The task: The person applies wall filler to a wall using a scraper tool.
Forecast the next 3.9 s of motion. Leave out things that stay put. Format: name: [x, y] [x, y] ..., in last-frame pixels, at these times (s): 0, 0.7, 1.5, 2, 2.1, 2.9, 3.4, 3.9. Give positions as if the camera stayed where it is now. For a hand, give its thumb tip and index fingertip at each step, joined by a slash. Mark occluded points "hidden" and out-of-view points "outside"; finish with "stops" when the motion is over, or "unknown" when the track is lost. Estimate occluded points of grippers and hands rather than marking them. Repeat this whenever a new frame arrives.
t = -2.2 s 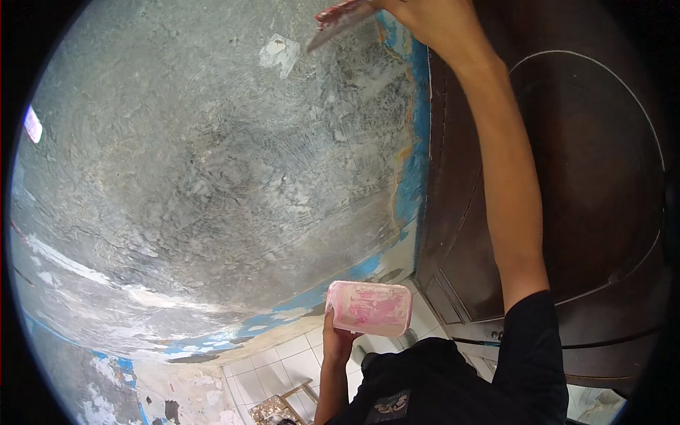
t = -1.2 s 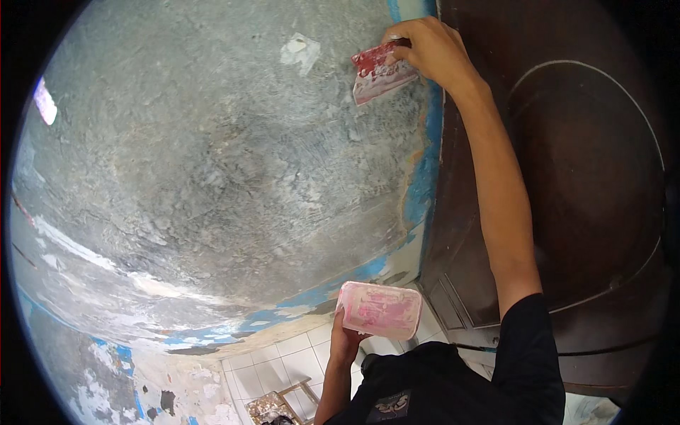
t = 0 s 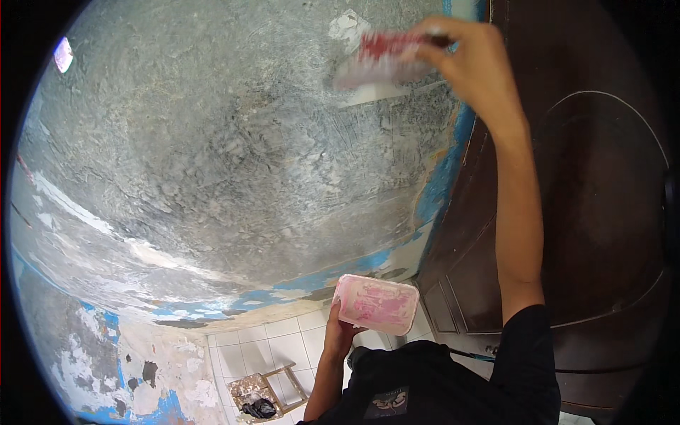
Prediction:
red plastic scraper: [385, 58] [374, 32] [356, 118] [353, 20] [344, 37] [326, 112] [293, 47] [357, 66]
right hand: [411, 46]/[412, 32] [403, 19]/[404, 2] [377, 105]/[376, 93] [391, 15]/[394, 8] [381, 34]/[384, 24] [346, 100]/[347, 94] [330, 34]/[331, 29] [370, 49]/[373, 37]

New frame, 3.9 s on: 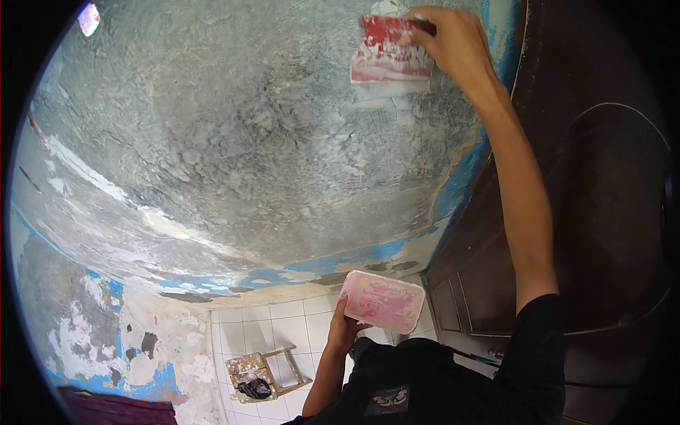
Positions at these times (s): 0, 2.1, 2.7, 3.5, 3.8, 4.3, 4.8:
red plastic scraper: [390, 51] outside [458, 117] outside [433, 146] [421, 21] [387, 17]
right hand: [404, 36]/[408, 25] outside [476, 108]/[476, 101] outside [447, 129]/[449, 121] [433, 7]/outside outside

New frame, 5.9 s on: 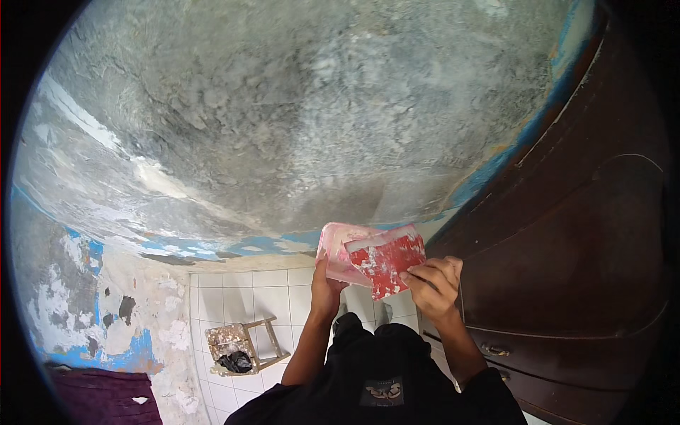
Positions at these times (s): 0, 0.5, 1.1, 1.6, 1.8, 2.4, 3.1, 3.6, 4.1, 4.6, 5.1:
red plastic scraper: [387, 260] [340, 275] [328, 277] [365, 268] [371, 260] [379, 252] [369, 256] [365, 263] [370, 262] [377, 259] [371, 253]
pink plastic filler tub: [353, 253] [344, 264] [329, 266] [364, 258] [369, 251] [378, 246] [375, 254] [371, 260] [369, 258] stops
left hand: [322, 258]/[336, 247] [299, 256]/[318, 250] [289, 254]/[305, 249] [334, 273]/[322, 259] [356, 274]/[347, 285] [358, 264]/[353, 283] [364, 270]/[337, 260] [359, 269]/[340, 258] [362, 264]/[364, 259] [369, 255]/[372, 253] [363, 252]/[368, 250]
right hand: [404, 281]/[402, 276] [345, 295]/[338, 284] [357, 278]/[384, 260] [395, 267]/[397, 254] [396, 264]/[407, 247] [406, 259]/[415, 245] [396, 269]/[413, 254] [397, 273]/[407, 260] [393, 274]/[407, 260] [396, 273]/[405, 261] [397, 269]/[403, 256]

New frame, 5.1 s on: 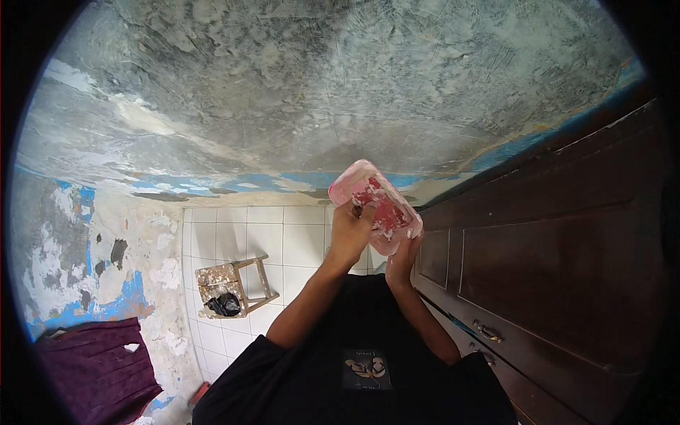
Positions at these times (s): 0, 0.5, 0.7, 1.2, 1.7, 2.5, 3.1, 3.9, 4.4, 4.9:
red plastic scraper: [382, 208] [378, 207] [376, 205] [387, 177] [534, 21] outside [525, 7] [474, 43] [478, 80] [390, 5]
pink plastic filler tub: [376, 205] [373, 205] [382, 201] [417, 202] [442, 210] [444, 214] [443, 216] [443, 215] [449, 215] [440, 214]
left hand: [373, 206]/[379, 203] [367, 202]/[373, 199] [362, 203]/[368, 198] [361, 180]/[372, 162] [505, 53]/[540, 23] [506, 48]/[529, 22] [523, 58]/[556, 33] [460, 83]/[499, 42] [482, 116]/[502, 87] [408, 47]/[425, 7]
right hand: [406, 229]/[414, 214] [400, 231]/[414, 215] [407, 229]/[419, 214] [429, 227]/[440, 217] [458, 238]/[465, 231] [466, 237]/[469, 230] [464, 240]/[469, 232] [463, 239]/[467, 231] [466, 240]/[471, 234] [460, 236]/[465, 228]

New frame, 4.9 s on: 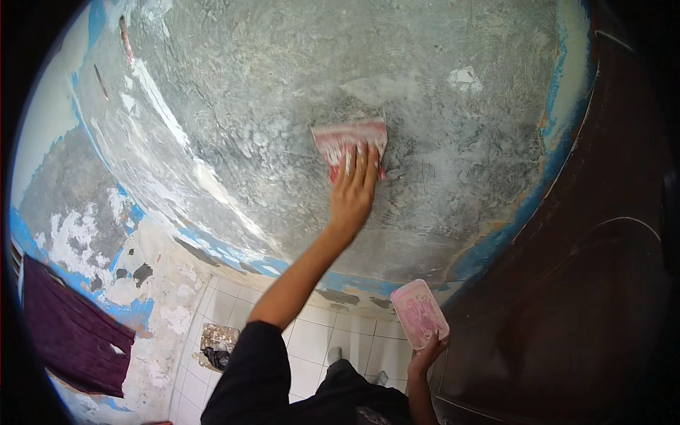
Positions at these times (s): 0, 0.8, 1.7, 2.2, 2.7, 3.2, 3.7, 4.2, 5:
red plastic scraper: [352, 148] [351, 160] [314, 78] [341, 111] [344, 168] [321, 107] [339, 78] [349, 129] [430, 150]
pink plastic filler tub: [420, 314] [412, 317] [405, 319] [410, 318] [414, 323] [415, 320] [416, 318] [414, 319] [428, 328]
left hand: [365, 175]/[370, 146] [350, 189]/[364, 152] [337, 118]/[332, 78] [366, 145]/[365, 111] [340, 189]/[339, 165] [342, 149]/[341, 109] [363, 126]/[370, 85] [371, 166]/[372, 137] [454, 181]/[440, 142]
right hand: [436, 334]/[444, 329] [428, 334]/[435, 328] [423, 337]/[431, 329] [428, 337]/[435, 330] [430, 343]/[438, 336] [432, 340]/[441, 333] stops

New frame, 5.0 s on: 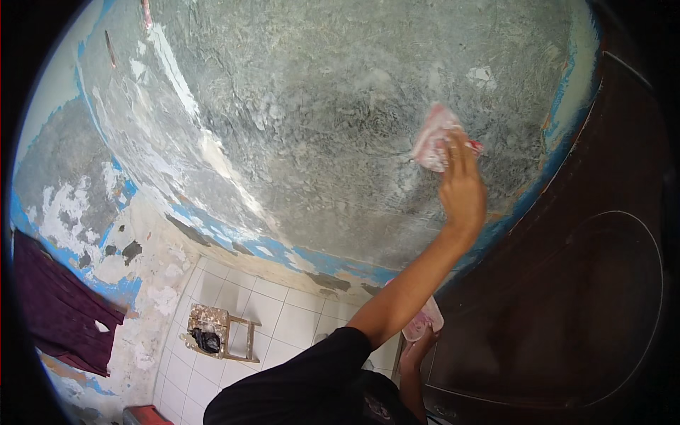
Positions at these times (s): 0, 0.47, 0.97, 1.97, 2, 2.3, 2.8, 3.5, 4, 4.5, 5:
red plastic scraper: [442, 139] [425, 267] [406, 294] [405, 299] [404, 300] [404, 291] [386, 269] [376, 139] [353, 103] [311, 94] [288, 118]
pink plastic filler tub: [421, 316] [426, 308] [409, 304] [403, 310] [401, 310] [403, 311] [408, 305] [395, 300] [397, 303] [401, 306] [387, 296]
left hand: [461, 170]/[452, 133] [411, 271]/[419, 258] [396, 303]/[414, 299] [399, 310]/[413, 303] [399, 310]/[413, 302] [396, 300]/[410, 292] [365, 262]/[368, 261] [378, 173]/[398, 151] [374, 138]/[371, 102] [322, 138]/[324, 98] [291, 153]/[299, 122]
right hand: [428, 327]/[435, 321] [438, 329]/[447, 320] [433, 323]/[433, 312] [430, 319]/[427, 311] [430, 319]/[426, 311] [432, 318]/[429, 311] [432, 312]/[432, 305] [424, 312]/[422, 304] [425, 316]/[426, 307] [429, 317]/[427, 310] [415, 306]/[414, 299]

